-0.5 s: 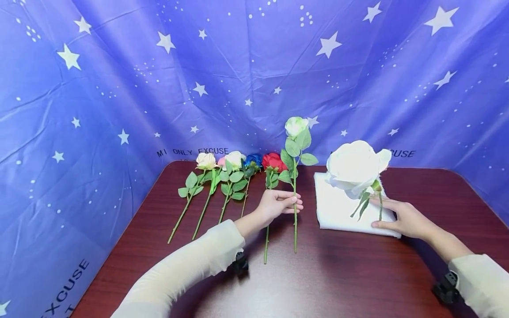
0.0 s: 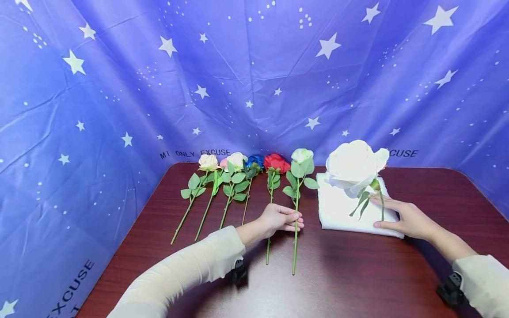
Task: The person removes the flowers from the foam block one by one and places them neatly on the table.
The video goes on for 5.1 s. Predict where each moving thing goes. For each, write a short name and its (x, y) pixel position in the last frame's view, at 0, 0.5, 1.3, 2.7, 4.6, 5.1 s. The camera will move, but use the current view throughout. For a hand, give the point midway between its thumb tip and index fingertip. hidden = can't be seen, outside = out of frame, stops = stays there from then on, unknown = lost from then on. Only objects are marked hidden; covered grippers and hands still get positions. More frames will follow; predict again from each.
pale green rose: (298, 196) (289, 199) (282, 200) stops
left hand: (305, 216) (294, 221) (286, 221) (276, 199) (388, 194) (383, 187)

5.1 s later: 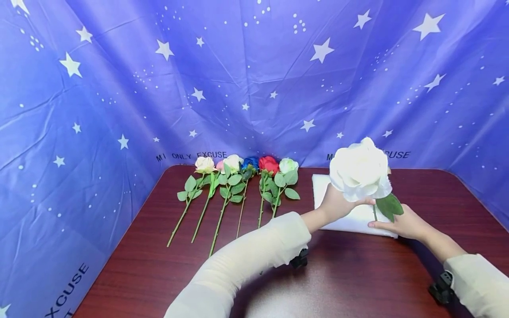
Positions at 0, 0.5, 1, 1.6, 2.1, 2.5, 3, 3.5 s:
large white rose: (367, 181) (362, 144) (335, 150) (314, 175) (306, 187) (303, 193) (299, 196) (299, 197)
left hand: (376, 187) (374, 181) (342, 186) (317, 203) (311, 211) (309, 212) (305, 208) (302, 205)

